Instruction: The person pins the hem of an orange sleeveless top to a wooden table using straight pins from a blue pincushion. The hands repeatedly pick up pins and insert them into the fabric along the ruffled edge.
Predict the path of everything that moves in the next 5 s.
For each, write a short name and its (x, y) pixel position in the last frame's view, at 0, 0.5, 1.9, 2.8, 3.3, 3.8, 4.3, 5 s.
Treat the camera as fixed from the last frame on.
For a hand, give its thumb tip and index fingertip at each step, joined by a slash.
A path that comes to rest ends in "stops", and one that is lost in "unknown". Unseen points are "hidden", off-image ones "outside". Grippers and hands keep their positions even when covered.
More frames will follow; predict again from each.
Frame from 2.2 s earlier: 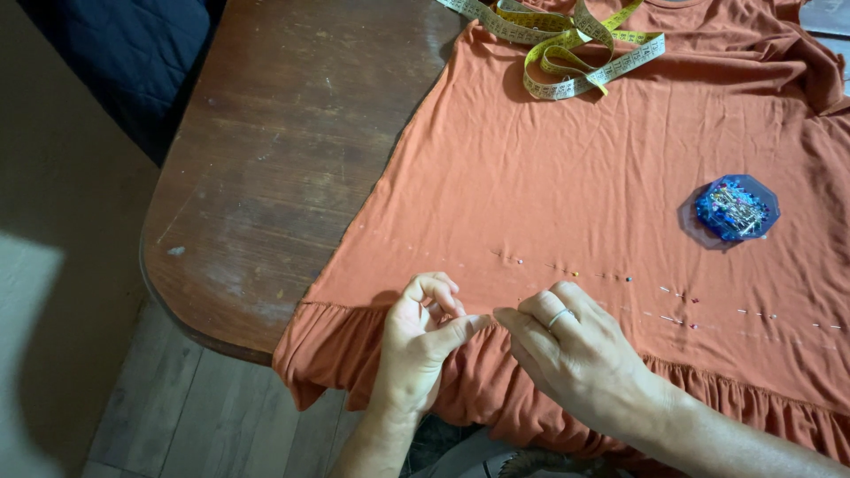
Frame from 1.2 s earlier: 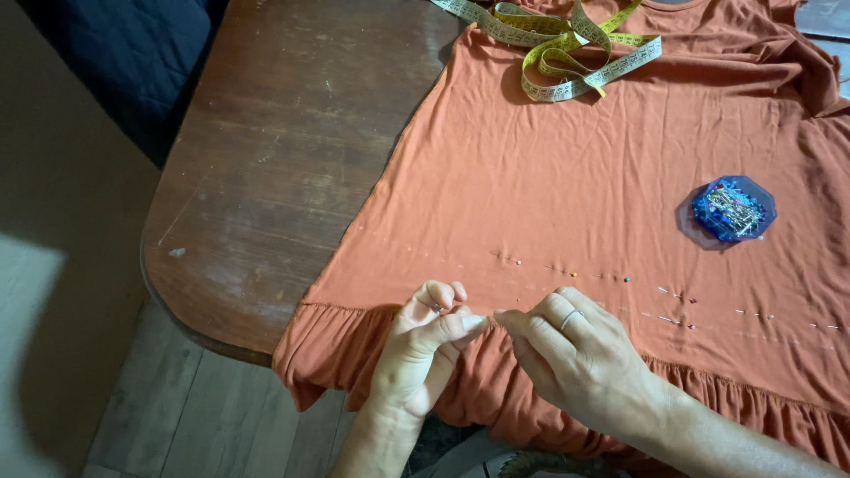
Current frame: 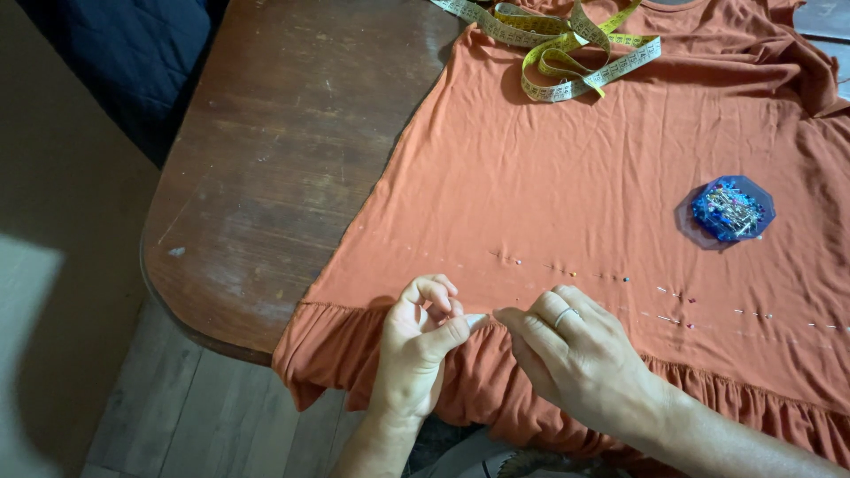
straight pin with bluish head: (487, 315) (488, 314) (486, 306) (495, 299) hidden hidden hidden hidden
left hand: (469, 323)/(441, 313) (474, 321)/(440, 313) (472, 316)/(442, 317) (472, 315)/(443, 318) (383, 279)/(393, 313) (366, 274)/(383, 341) (388, 278)/(391, 337) (393, 282)/(411, 332)
right hand: (510, 327)/(502, 310) (509, 323)/(501, 311) (509, 315)/(499, 305) (516, 311)/(504, 297) (473, 421)/(460, 421) (476, 435)/(487, 451) (482, 434)/(499, 454) (484, 440)/(493, 459)

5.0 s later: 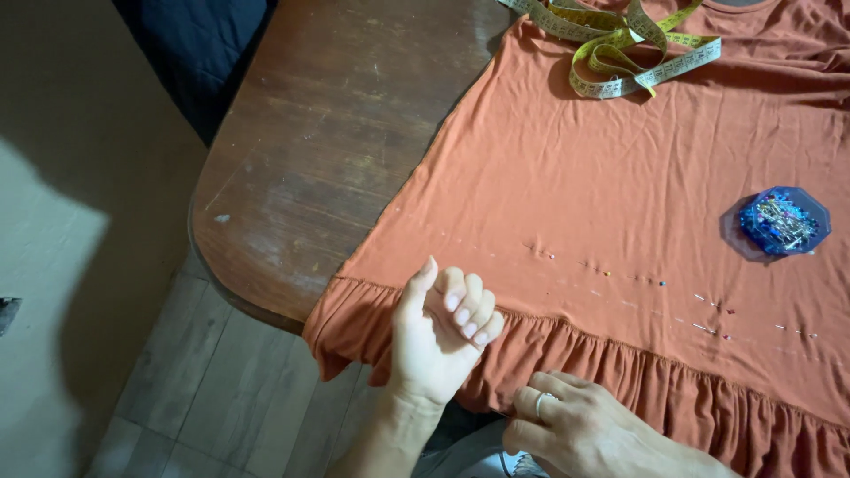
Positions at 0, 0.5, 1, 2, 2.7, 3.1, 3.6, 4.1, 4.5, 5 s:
straight pin with bluish head: hidden hidden hidden hidden (544, 401) (536, 361) (528, 338) (536, 339) (537, 344) (538, 348)
left hand: (434, 261)/(449, 311) (434, 257)/(439, 316) (437, 257)/(437, 317) (504, 298)/(466, 335) (538, 401)/(538, 395) (535, 371)/(537, 362) (511, 338)/(520, 338) (529, 339)/(518, 338) (542, 340)/(523, 343) (532, 343)/(524, 350)
right hand: (513, 424)/(519, 444) (512, 426)/(518, 443) (512, 429)/(498, 435) (521, 432)/(491, 422) (548, 409)/(561, 417) (555, 380)/(536, 361) (544, 345)/(543, 332) (555, 346)/(543, 336) (562, 354)/(537, 338) (560, 354)/(545, 346)

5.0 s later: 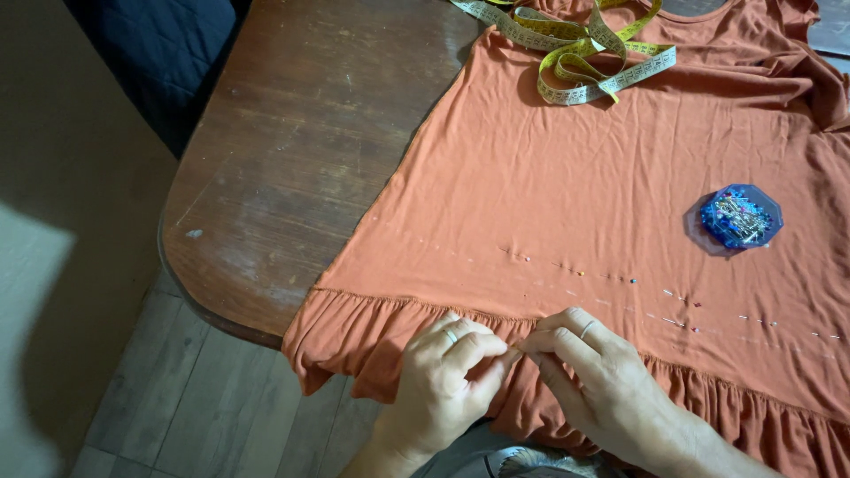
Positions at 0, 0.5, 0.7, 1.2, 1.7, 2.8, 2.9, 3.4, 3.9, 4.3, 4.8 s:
straight pin with bluish head: (515, 349) (518, 319) (499, 250) (469, 240) (471, 238) (474, 242) (471, 242) stops
left hand: (509, 345)/(501, 352) (492, 322)/(480, 293) (469, 280)/(455, 258) (494, 285)/(453, 243) (494, 290)/(457, 243) stops
right hand: (536, 355)/(522, 347) (533, 317)/(527, 317) (510, 259)/(512, 252) (496, 251)/(491, 244) (490, 252)/(490, 247) (492, 254)/(491, 248) (489, 252)/(486, 245) (488, 253)/(485, 243) (480, 245)/(475, 236) stops

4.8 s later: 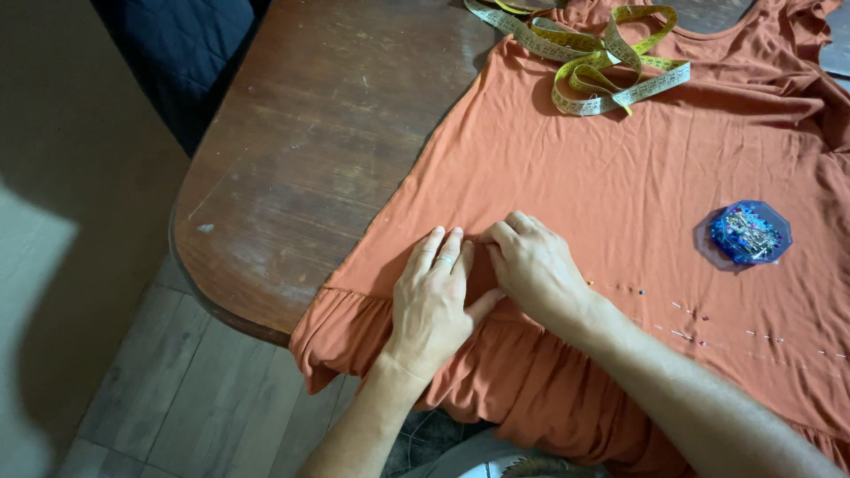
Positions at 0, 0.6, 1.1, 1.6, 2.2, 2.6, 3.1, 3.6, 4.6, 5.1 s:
straight pin with green head: hidden hidden hidden hidden hidden hidden hidden hidden (812, 213) (522, 349)
left hand: (502, 296)/(468, 245) (499, 297)/(468, 244) (494, 297)/(469, 248) (506, 296)/(461, 234) (514, 306)/(498, 233) (524, 308)/(504, 239) (534, 314)/(503, 238) (513, 312)/(453, 220) (460, 308)/(400, 232) (511, 358)/(495, 359)
right hand: (494, 250)/(491, 243) (491, 247)/(488, 240) (481, 246)/(483, 237) (507, 255)/(507, 246) (512, 268)/(507, 257) (642, 233)/(632, 223) (752, 234)/(743, 221) (741, 233)/(745, 218) (818, 215)/(816, 219) (540, 346)/(529, 349)

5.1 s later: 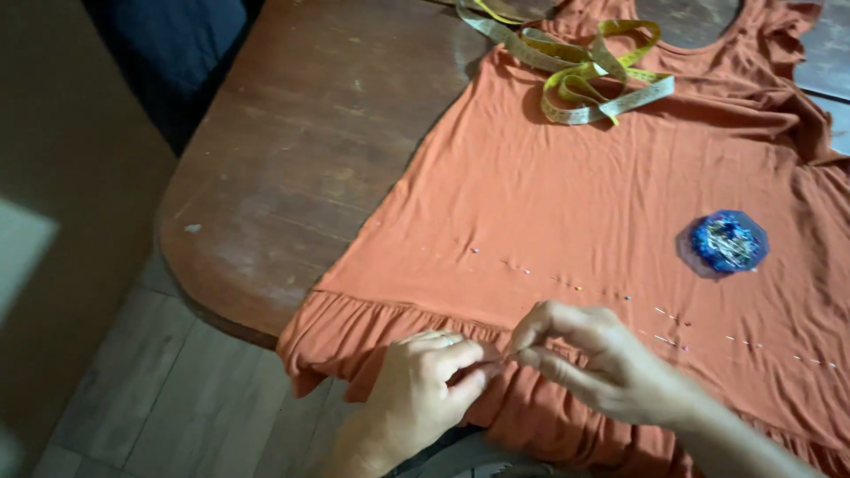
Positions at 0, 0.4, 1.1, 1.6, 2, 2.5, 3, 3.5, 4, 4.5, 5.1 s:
straight pin with green head: (507, 357) (477, 333) (431, 228) (433, 230) (429, 229) (430, 230) (426, 228) (421, 225) (419, 224) (423, 226) (424, 228)
left hand: (496, 366)/(480, 367) (455, 337)/(450, 351) (443, 266)/(408, 228) (449, 279)/(413, 231) (448, 280)/(414, 231) (448, 281)/(407, 230) (447, 282)/(410, 231) (447, 282)/(411, 229) (447, 284)/(410, 230) (446, 284)/(411, 232) (448, 277)/(409, 220)
right hand: (524, 354)/(514, 357) (485, 336)/(485, 333) (448, 235)/(450, 228) (445, 238)/(449, 234) (440, 239)/(445, 236) (443, 238)/(441, 230) (437, 237)/(438, 231) (430, 233)/(431, 228) (428, 234)/(429, 228) (432, 235)/(431, 227) (436, 237)/(436, 226)

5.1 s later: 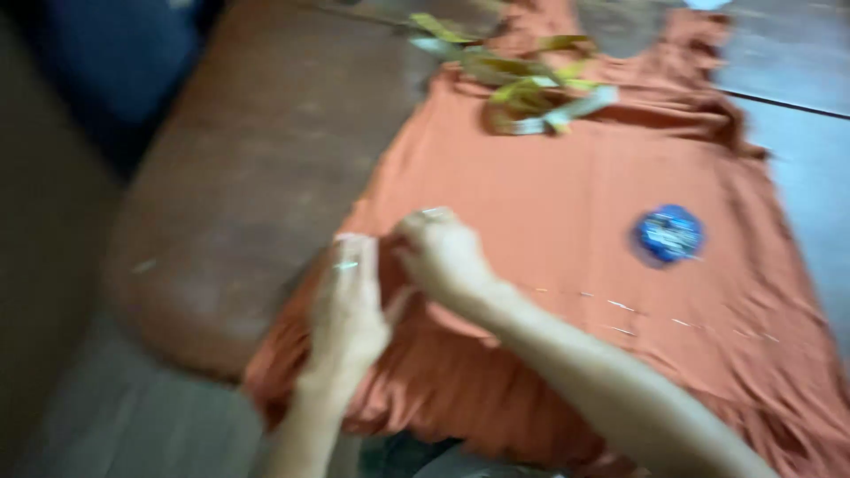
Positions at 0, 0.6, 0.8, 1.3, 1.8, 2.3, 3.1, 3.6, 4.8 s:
straight pin: hidden hidden hidden hidden hidden (655, 252) (623, 242) (393, 237) (357, 238)
left hand: (413, 291)/(369, 238) (425, 311)/(383, 235) (424, 312)/(385, 234) (424, 314)/(384, 235) (427, 311)/(385, 235) (429, 310)/(386, 235) (325, 233)/(316, 226) (339, 231)/(338, 226) (342, 218)/(345, 214)
right hand: (399, 252)/(398, 241) (642, 258)/(639, 242) (704, 273)/(696, 250) (734, 242)/(731, 239) (690, 268)/(691, 252) (663, 259)/(664, 253) (624, 240)/(627, 238) (404, 244)/(398, 231) (373, 248)/(363, 237)

